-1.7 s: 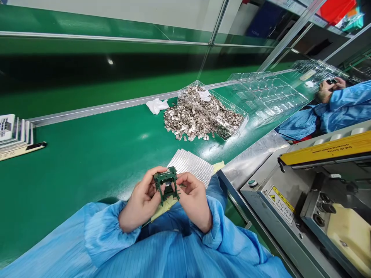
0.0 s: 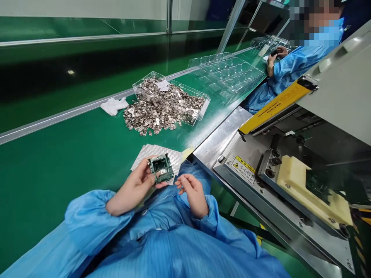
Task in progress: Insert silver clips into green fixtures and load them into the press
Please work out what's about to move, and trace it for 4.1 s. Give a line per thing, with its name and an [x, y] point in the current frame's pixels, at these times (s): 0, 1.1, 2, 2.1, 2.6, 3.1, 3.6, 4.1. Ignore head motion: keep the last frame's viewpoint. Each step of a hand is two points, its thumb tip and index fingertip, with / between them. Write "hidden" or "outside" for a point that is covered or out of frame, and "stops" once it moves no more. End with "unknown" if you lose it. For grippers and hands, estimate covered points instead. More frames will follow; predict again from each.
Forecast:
green plastic fixture: [161, 168] [161, 155] [163, 162] [164, 162] [161, 164] [254, 220] outside [340, 190]
green plastic fixture: [320, 184] [320, 184] [320, 184] [320, 184] [320, 184] [320, 184] [330, 182] hidden
left hand: [163, 172]/[162, 163] [166, 162]/[163, 153] [162, 167]/[162, 154] stops
right hand: [181, 175]/[177, 181] [172, 176]/[174, 184] [166, 163]/[167, 165] [166, 163]/[166, 166] [174, 167]/[175, 156] outside/[252, 192] outside [346, 198]/[348, 180]

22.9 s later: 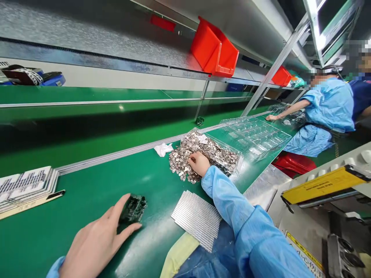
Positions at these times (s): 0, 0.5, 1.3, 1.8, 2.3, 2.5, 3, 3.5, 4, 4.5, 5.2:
green plastic fixture: [133, 209] [147, 215] [173, 225] [176, 230] [177, 234] [176, 234] [177, 242] [190, 257] [205, 229] [210, 205] [210, 208]
small silver clip: [190, 158] [190, 157] [190, 229] hidden hidden hidden hidden hidden hidden hidden hidden
right hand: [189, 159]/[189, 159] [189, 161]/[188, 162] [194, 227]/[194, 228] [180, 233]/[183, 239] [181, 232]/[184, 237] [181, 233]/[184, 236] [184, 241]/[191, 243] [194, 256]/[203, 261] [222, 243]/[214, 247] [216, 234]/[207, 248] [222, 237]/[216, 240]

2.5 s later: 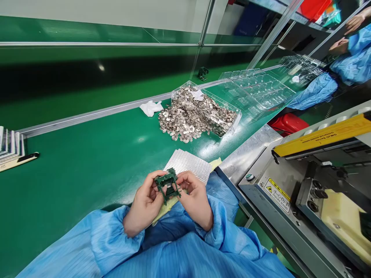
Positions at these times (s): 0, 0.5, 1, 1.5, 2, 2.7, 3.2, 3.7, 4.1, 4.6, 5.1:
green plastic fixture: outside outside outside outside outside outside outside outside outside outside [338, 225]
green plastic fixture: [168, 185] [169, 191] [181, 201] [196, 181] [203, 161] [203, 163] [205, 168] [206, 172] [234, 195] outside outside
left hand: [169, 186]/[166, 175] [171, 191]/[167, 179] [185, 202]/[179, 189] [204, 189]/[194, 176] [204, 168]/[199, 159] [202, 166]/[199, 159] [204, 168]/[202, 159] [205, 170]/[204, 161] [223, 189]/[225, 173] outside outside/[365, 213]
right hand: [173, 184]/[176, 186] [175, 190]/[182, 191] [184, 201]/[193, 203] [212, 190]/[204, 192] [207, 183]/[198, 193] [212, 185]/[206, 188] [206, 168]/[204, 170] [212, 171]/[215, 175] [245, 226]/[244, 179] outside outside

